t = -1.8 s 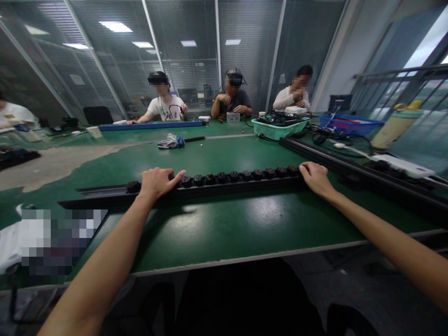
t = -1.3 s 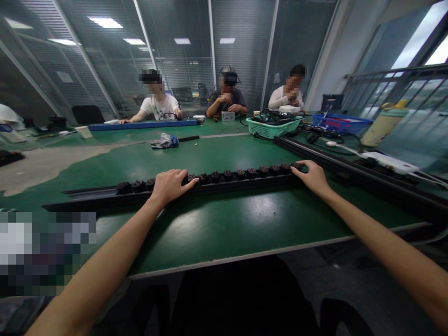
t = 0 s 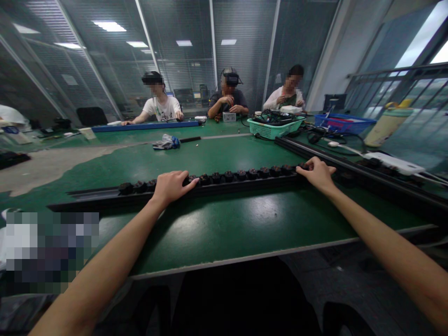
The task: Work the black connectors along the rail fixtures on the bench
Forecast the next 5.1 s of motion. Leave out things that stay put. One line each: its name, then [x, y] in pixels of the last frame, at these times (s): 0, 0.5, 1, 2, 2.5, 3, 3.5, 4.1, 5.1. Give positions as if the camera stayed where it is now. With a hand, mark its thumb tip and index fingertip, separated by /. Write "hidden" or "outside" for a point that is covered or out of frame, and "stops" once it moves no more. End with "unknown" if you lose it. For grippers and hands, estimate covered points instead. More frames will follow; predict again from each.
black connector: [306, 167] [309, 167] [312, 166] [320, 166] [332, 167] [332, 168] [334, 171] hidden [344, 175]
right hand: [296, 167]/[307, 168] [299, 167]/[309, 167] [303, 167]/[313, 167] [311, 167]/[321, 166] [323, 167]/[333, 165] [324, 171]/[335, 171] [328, 170]/[344, 169] [332, 170]/[348, 166] [281, 169]/[288, 172]

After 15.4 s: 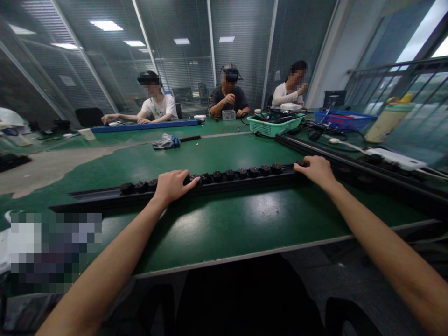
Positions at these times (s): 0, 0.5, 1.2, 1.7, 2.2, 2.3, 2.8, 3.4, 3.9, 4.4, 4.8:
black connector: [302, 164] [302, 164] [302, 164] [303, 164] [303, 164] [303, 164] [305, 163] [308, 163] [310, 163] [313, 163] [316, 162]
right hand: [294, 165]/[302, 168] [294, 165]/[302, 167] [294, 165]/[302, 168] [295, 165]/[302, 168] [295, 165]/[302, 167] [296, 165]/[302, 167] [297, 165]/[304, 167] [299, 164]/[306, 167] [301, 164]/[308, 167] [303, 164]/[310, 166] [307, 164]/[313, 165]

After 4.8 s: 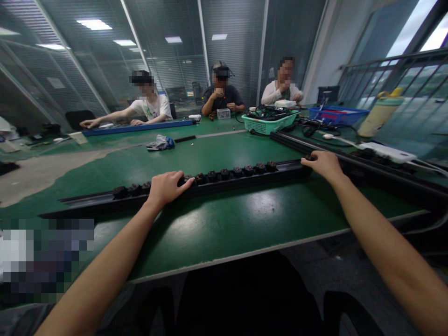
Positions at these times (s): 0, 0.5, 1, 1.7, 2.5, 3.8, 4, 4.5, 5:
black connector: [310, 159] [315, 158] [320, 160] hidden hidden hidden hidden hidden hidden
right hand: [301, 160]/[307, 162] [305, 160]/[313, 161] [312, 160]/[321, 164] [319, 165]/[335, 156] [272, 168]/[272, 160] [267, 167]/[269, 165] stops

